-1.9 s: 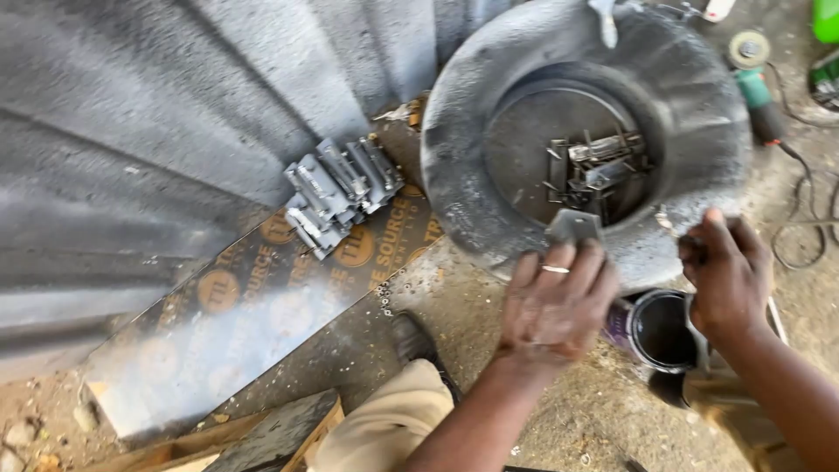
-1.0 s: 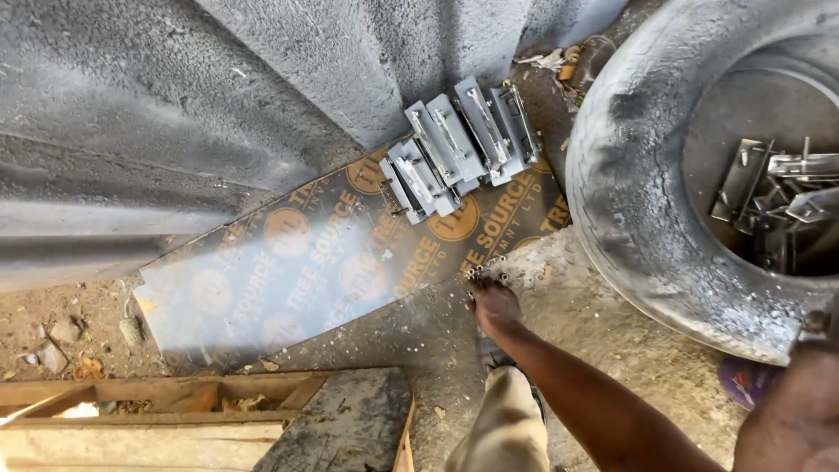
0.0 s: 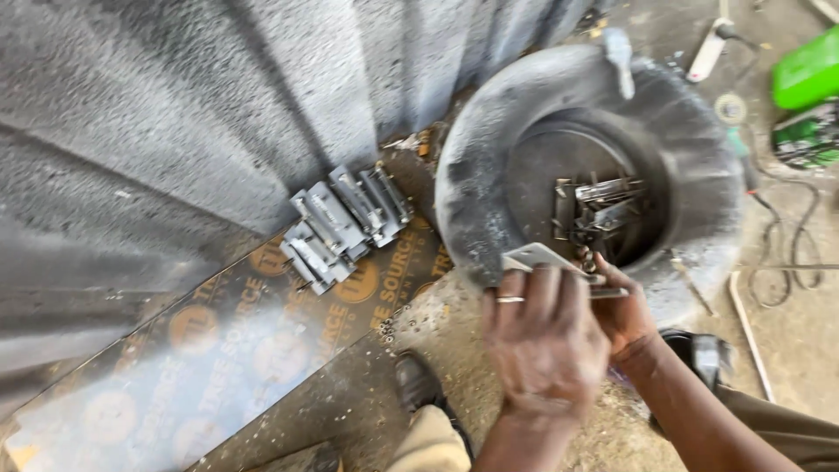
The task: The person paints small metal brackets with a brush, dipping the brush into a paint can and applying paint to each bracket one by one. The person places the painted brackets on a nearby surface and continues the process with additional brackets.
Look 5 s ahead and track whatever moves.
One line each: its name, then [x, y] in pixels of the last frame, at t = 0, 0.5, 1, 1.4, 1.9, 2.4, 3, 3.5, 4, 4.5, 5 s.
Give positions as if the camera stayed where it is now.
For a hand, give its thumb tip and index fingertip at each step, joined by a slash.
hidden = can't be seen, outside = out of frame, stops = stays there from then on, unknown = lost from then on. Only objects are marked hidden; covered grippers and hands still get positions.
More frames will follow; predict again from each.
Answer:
grey metal angle bracket with bolts: [551, 267] [565, 249] [592, 240] [619, 246] [651, 258] [652, 259] [648, 261] [653, 268] [641, 264] [648, 258] [654, 263]
small steel nut: hidden [684, 286] [717, 289] [744, 291] [749, 267] [704, 280] hidden hidden [687, 287] hidden hidden
left hand: [569, 278]/[571, 291] [559, 251]/[567, 263] [588, 233]/[589, 250] [618, 246]/[618, 244] [644, 283]/[673, 271] [668, 269]/[667, 277] [669, 275]/[672, 278] [658, 289]/[677, 286] [643, 289]/[663, 281] [661, 283]/[666, 293] [654, 287]/[675, 282]
right hand: [592, 256]/[577, 257] [702, 302]/[655, 272] unknown

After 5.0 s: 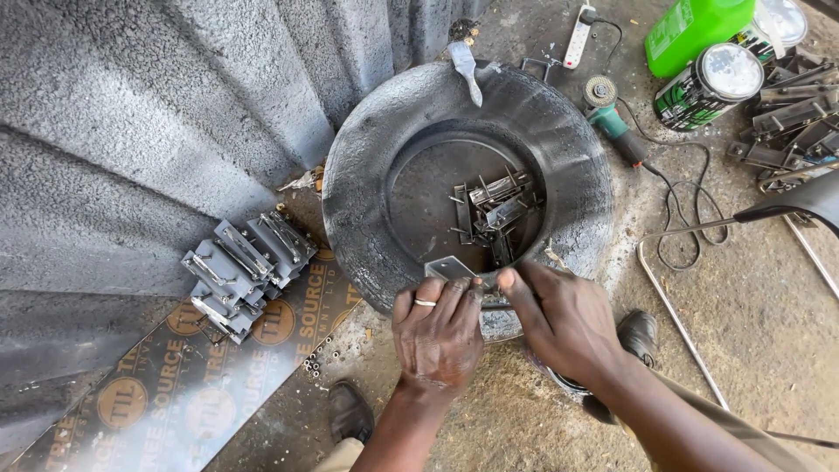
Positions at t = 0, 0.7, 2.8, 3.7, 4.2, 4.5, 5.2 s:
grey metal angle bracket with bolts: [458, 273] [453, 269] [471, 280] [494, 314] [486, 314] [486, 319] [476, 309]
left hand: [463, 295]/[477, 287] [474, 276]/[473, 278] [486, 291]/[483, 302] [501, 318]/[503, 320] [487, 322]/[483, 316] stops
right hand: [505, 290]/[510, 304] [495, 297]/[516, 306] [510, 271]/[520, 303] [518, 304]/[524, 320] [516, 287]/[502, 277] [503, 301]/[499, 293] [510, 317]/[503, 311]

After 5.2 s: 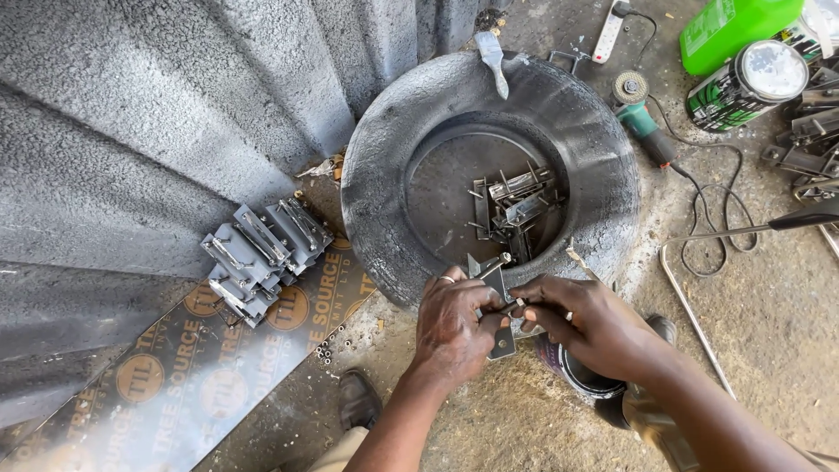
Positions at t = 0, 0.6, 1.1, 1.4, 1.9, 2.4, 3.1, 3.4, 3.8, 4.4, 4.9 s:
grey metal angle bracket with bolts: [494, 307] [498, 311] [495, 311] [498, 313] [501, 312] [501, 306] [514, 313] [532, 311] [521, 311] [524, 305] [522, 304]
paintbrush with grey bristles: hidden hidden hidden hidden hidden hidden [639, 375] [626, 347] [627, 356] [600, 357] [623, 353]
small steel nut: [506, 257] [510, 261] [509, 264] [508, 263] [513, 263] [507, 258] [515, 260] [529, 255] [506, 253] stops
small steel nut: [519, 303] [525, 309] hidden hidden hidden hidden [540, 310] [544, 297] [529, 290] [525, 284] [526, 291]
left hand: [501, 320]/[498, 319] [506, 324]/[504, 322] [509, 326]/[503, 325] [508, 331]/[505, 322] [513, 328]/[505, 329] [516, 323]/[506, 327] [525, 328]/[518, 320] [536, 322]/[530, 314] [529, 317]/[521, 306] [524, 313]/[518, 300] [538, 325]/[529, 308]
right hand: [530, 317]/[523, 310] [535, 298]/[553, 318] [528, 321]/[530, 305] [525, 308]/[547, 321] [524, 319]/[541, 319] [521, 325]/[528, 305] [588, 278]/[595, 291] [603, 353]/[640, 357] [615, 369]/[631, 373] [586, 353]/[588, 347] [628, 352]/[627, 358]

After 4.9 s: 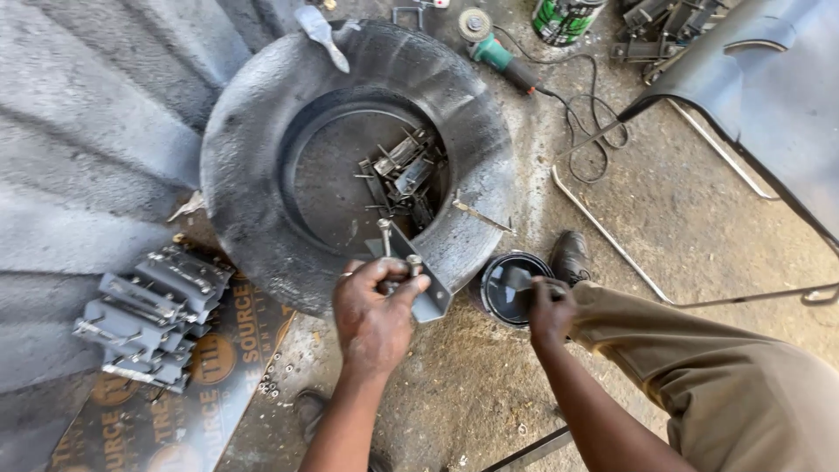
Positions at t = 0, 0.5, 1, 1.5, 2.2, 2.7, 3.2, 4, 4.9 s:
grey metal angle bracket with bolts: [414, 273] [396, 266] [394, 261] [404, 251] [436, 273] [419, 259] [416, 258] [427, 270] [419, 252]
paintbrush with grey bristles: [535, 282] [540, 301] [495, 350] [540, 279] [524, 248] [513, 239] [512, 224] [501, 247] [509, 236]
small steel nut: [384, 224] [362, 230] [362, 226] [417, 215] [469, 263] [448, 244] [442, 244] [465, 272] [454, 235]
small steel nut: [414, 260] [412, 264] [416, 255] [425, 268] [408, 275] [392, 273] [391, 272] [413, 277] [410, 271]
left hand: [435, 288]/[421, 275] [422, 285]/[406, 283] [424, 273]/[408, 270] [413, 290]/[412, 271] [390, 281]/[401, 276] [378, 277]/[389, 276] [375, 278]/[388, 273] [390, 286]/[404, 280] [392, 277]/[402, 275]
right hand: [547, 277]/[549, 282] [582, 291]/[567, 296] [514, 327]/[517, 334] [571, 240]/[566, 252] [532, 233]/[525, 237] [522, 230]/[512, 229] [531, 224]/[524, 220] [505, 246]/[498, 238] [510, 241]/[510, 238]

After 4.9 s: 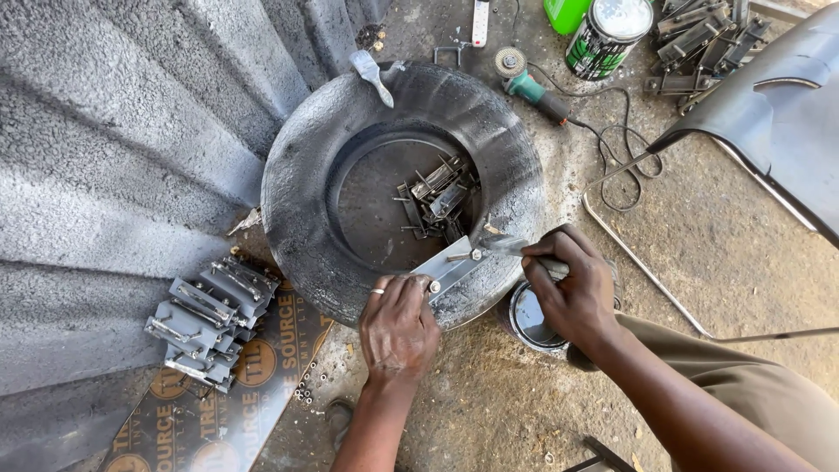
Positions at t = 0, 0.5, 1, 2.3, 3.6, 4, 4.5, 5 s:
grey metal angle bracket with bolts: [443, 269] [442, 269] [449, 270] [417, 302] [394, 263] [387, 264] [374, 260] [379, 257]
paintbrush with grey bristles: [522, 253] [535, 264] [539, 235] [529, 247] [533, 246] [490, 276] [509, 241] [499, 249]
small steel nut: [476, 254] [477, 259] [480, 261] [402, 261] hidden hidden hidden hidden
small steel nut: [434, 286] [432, 287] [432, 290] [422, 300] [369, 258] [397, 261] hidden hidden
left hand: [417, 291]/[426, 289] [415, 287]/[428, 288] [419, 289]/[424, 277] [430, 316]/[415, 315] [396, 254]/[359, 265] [413, 260]/[363, 271] [354, 265]/[341, 282] [339, 261]/[349, 279]
right hand: [527, 260]/[527, 257] [523, 262]/[520, 258] [566, 235]/[560, 235] [545, 236]/[543, 239] [568, 236]/[558, 246] [507, 255]/[507, 276] [541, 217]/[538, 236] [537, 225]/[522, 243]

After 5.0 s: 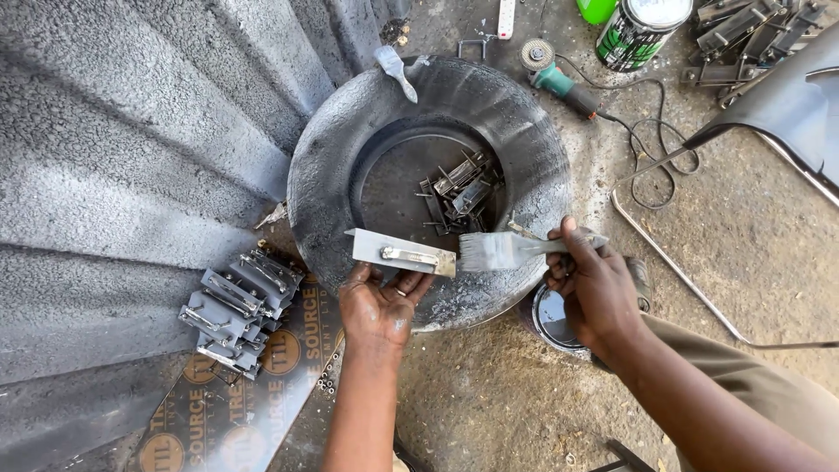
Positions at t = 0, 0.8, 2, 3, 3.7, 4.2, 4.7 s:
grey metal angle bracket with bolts: [402, 253] [399, 252] [399, 249] [407, 252] [416, 254] [407, 249] [443, 265]
paintbrush with grey bristles: [524, 248] [514, 289] [536, 257] [534, 257] [521, 279] [524, 271] [516, 260]
left hand: [363, 256]/[372, 275] [364, 257]/[382, 238] [364, 256]/[384, 241] [370, 258]/[392, 241] [383, 260]/[396, 237] [378, 255]/[394, 238] [420, 264]/[432, 261]
right hand: [565, 224]/[548, 242] [531, 263]/[531, 286] [546, 276]/[547, 285] [568, 252]/[558, 261] [558, 253]/[550, 275] [568, 248]/[563, 262] [533, 262]/[540, 259]

